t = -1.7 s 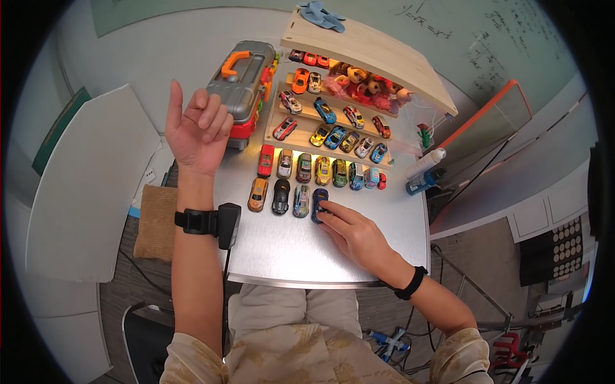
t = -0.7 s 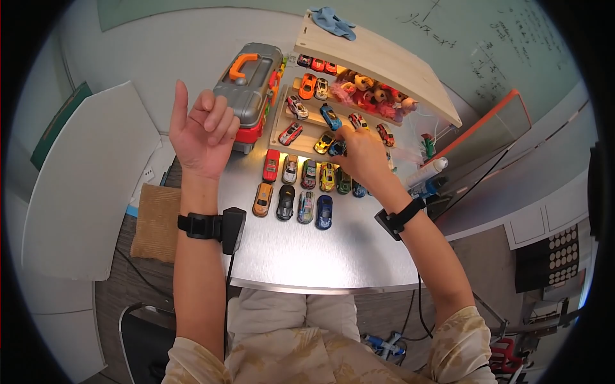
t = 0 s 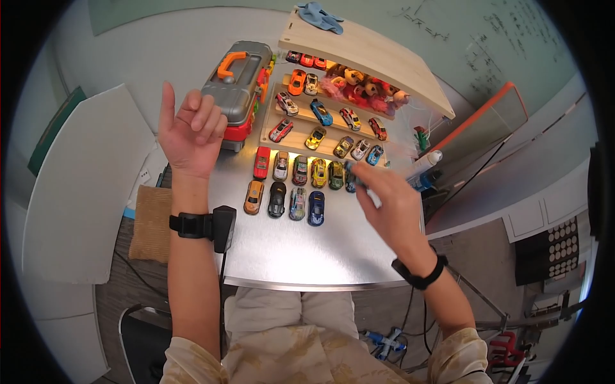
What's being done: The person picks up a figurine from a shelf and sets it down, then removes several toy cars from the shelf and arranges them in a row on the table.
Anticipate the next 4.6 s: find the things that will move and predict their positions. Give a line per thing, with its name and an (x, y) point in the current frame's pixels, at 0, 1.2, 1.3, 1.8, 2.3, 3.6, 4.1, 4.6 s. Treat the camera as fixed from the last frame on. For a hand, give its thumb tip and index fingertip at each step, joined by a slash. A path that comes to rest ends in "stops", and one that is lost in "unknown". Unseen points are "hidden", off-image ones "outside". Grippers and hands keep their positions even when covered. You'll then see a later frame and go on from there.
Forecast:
white and silver toy race car: (360, 149) (360, 149) (360, 149) (359, 148) (375, 142) (351, 211) stops
clear acrylic display case cover: (313, 98) (323, 101) (324, 100) (320, 99) (321, 100) stops
right hand: (360, 188)/(356, 169) (363, 198)/(369, 181) (376, 164)/(382, 151) (356, 160)/(366, 146) (374, 148)/(377, 137) (355, 232)/(357, 221) (371, 200)/(373, 184) (345, 166)/(347, 150)

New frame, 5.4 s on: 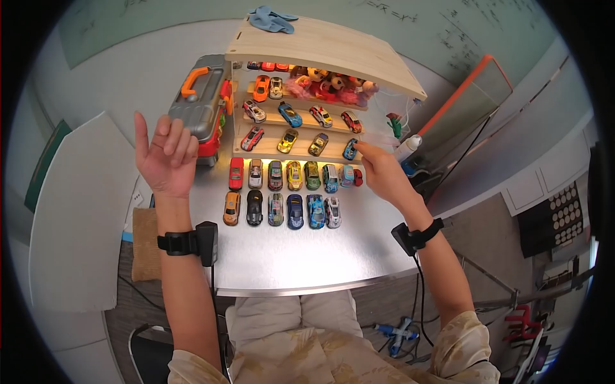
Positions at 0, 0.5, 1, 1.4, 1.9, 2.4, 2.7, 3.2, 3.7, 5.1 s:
tiny red toy car: (358, 178) (358, 178) (358, 178) (360, 183) (357, 214) (349, 214) stops
clear acrylic display case cover: (283, 104) (282, 104) (284, 104) (288, 105) (289, 105) (289, 107) (289, 106) (290, 107) (288, 106) (329, 132)
left hand: (138, 115)/(161, 136) (137, 115)/(160, 137) (138, 116)/(160, 137) (139, 115)/(162, 137) (140, 115)/(163, 136) (139, 116)/(163, 138) (140, 116)/(163, 138) (139, 116)/(163, 137) (139, 117)/(163, 137) (275, 206)/(266, 207)
right hand: (366, 159)/(358, 147) (361, 164)/(354, 156) (369, 176)/(366, 159) (361, 194)/(362, 174) (357, 226)/(358, 206) (349, 227)/(349, 207) (349, 223)/(350, 205) (348, 186)/(348, 163) (347, 187)/(347, 164) (375, 214)/(370, 215)

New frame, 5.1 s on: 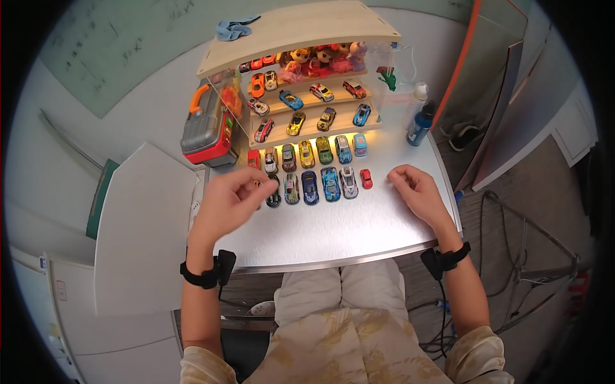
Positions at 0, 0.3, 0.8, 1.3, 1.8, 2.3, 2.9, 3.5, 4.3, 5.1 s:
clear acrylic display case cover: (306, 106) (302, 97) (315, 99) (309, 75) (304, 85) (298, 83) (292, 86) (305, 79) (323, 72) (321, 73)
left hand: (269, 184)/(265, 186) (214, 158)/(216, 162) (215, 163)/(219, 170) (195, 116)/(204, 137) (205, 125)/(207, 148) (212, 125)/(217, 149) (213, 126)/(220, 150) (263, 101)/(252, 88) (274, 92)/(265, 83) (280, 89)/(274, 73)
right hand: (391, 177)/(389, 179) (389, 179)/(389, 182) (413, 183)/(405, 185) (399, 73)/(386, 88) (364, 105)/(382, 118) (375, 100)/(385, 115) (377, 101)/(388, 116) (383, 97)/(392, 112) (391, 92)/(399, 110) (390, 93)/(397, 110)

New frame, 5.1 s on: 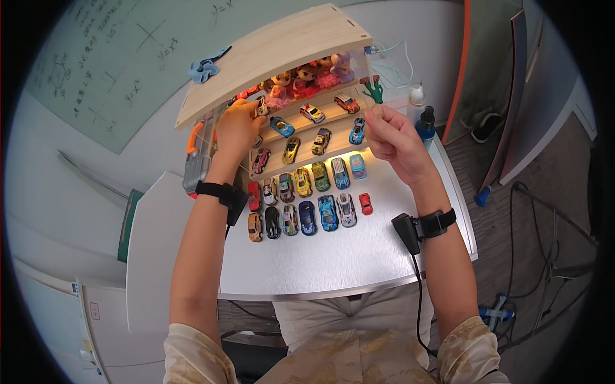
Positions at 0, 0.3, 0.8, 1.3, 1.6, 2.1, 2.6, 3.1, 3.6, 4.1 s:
left hand: (267, 119)/(258, 103) (267, 119)/(258, 102) (252, 125)/(242, 112) (251, 119)/(242, 115) (252, 119)/(243, 120) (250, 112)/(245, 112) (248, 106)/(242, 104) (254, 126)/(248, 110) (253, 123)/(248, 106) (256, 123)/(248, 104)

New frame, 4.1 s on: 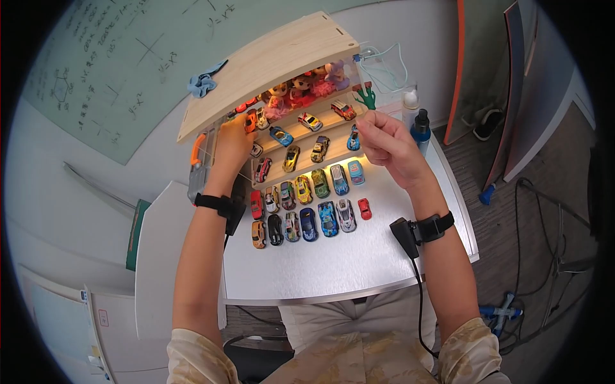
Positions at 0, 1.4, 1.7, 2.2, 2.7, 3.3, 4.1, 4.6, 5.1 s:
small light blue toy van: (357, 172) (357, 172) (357, 172) (357, 172) (357, 172) (372, 157) hidden hidden hidden
clear acrylic display case cover: (282, 114) (265, 123) (256, 130) (250, 134) (247, 137) (237, 141) stops
left hand: (256, 133)/(247, 115) (177, 180)/(196, 195) (175, 194)/(193, 212) stops
right hand: (360, 120)/(369, 136) (370, 117)/(378, 133) (372, 118)/(383, 133) (368, 123)/(378, 137) (348, 178)/(343, 155) (371, 168)/(358, 150) (328, 182)/(334, 163) (345, 177)/(343, 164) (341, 178)/(345, 167)

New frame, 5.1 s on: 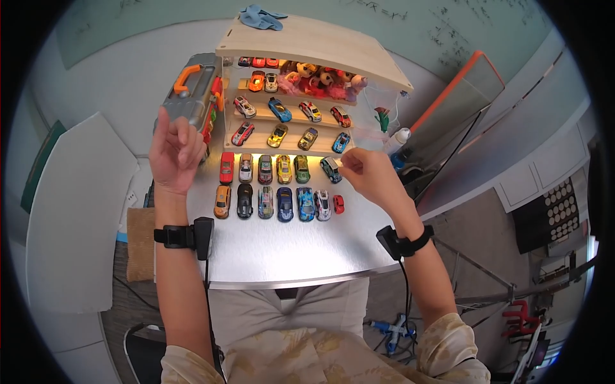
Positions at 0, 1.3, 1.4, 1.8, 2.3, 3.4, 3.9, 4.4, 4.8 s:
blue camouflage-pattern toy car: (306, 204) (306, 204) (306, 204) (306, 204) (306, 204) (322, 202) stops
white and silver toy race car: (322, 204) (322, 204) (322, 204) (336, 201) (346, 198) (345, 202) stops
right hand: (342, 170)/(345, 163) (343, 202)/(352, 191) (337, 205)/(345, 193) (337, 208)/(339, 196) (349, 204)/(352, 193) (325, 213)/(329, 199) (312, 171)/(321, 163) (306, 170)/(309, 159) (310, 167)/(313, 159)

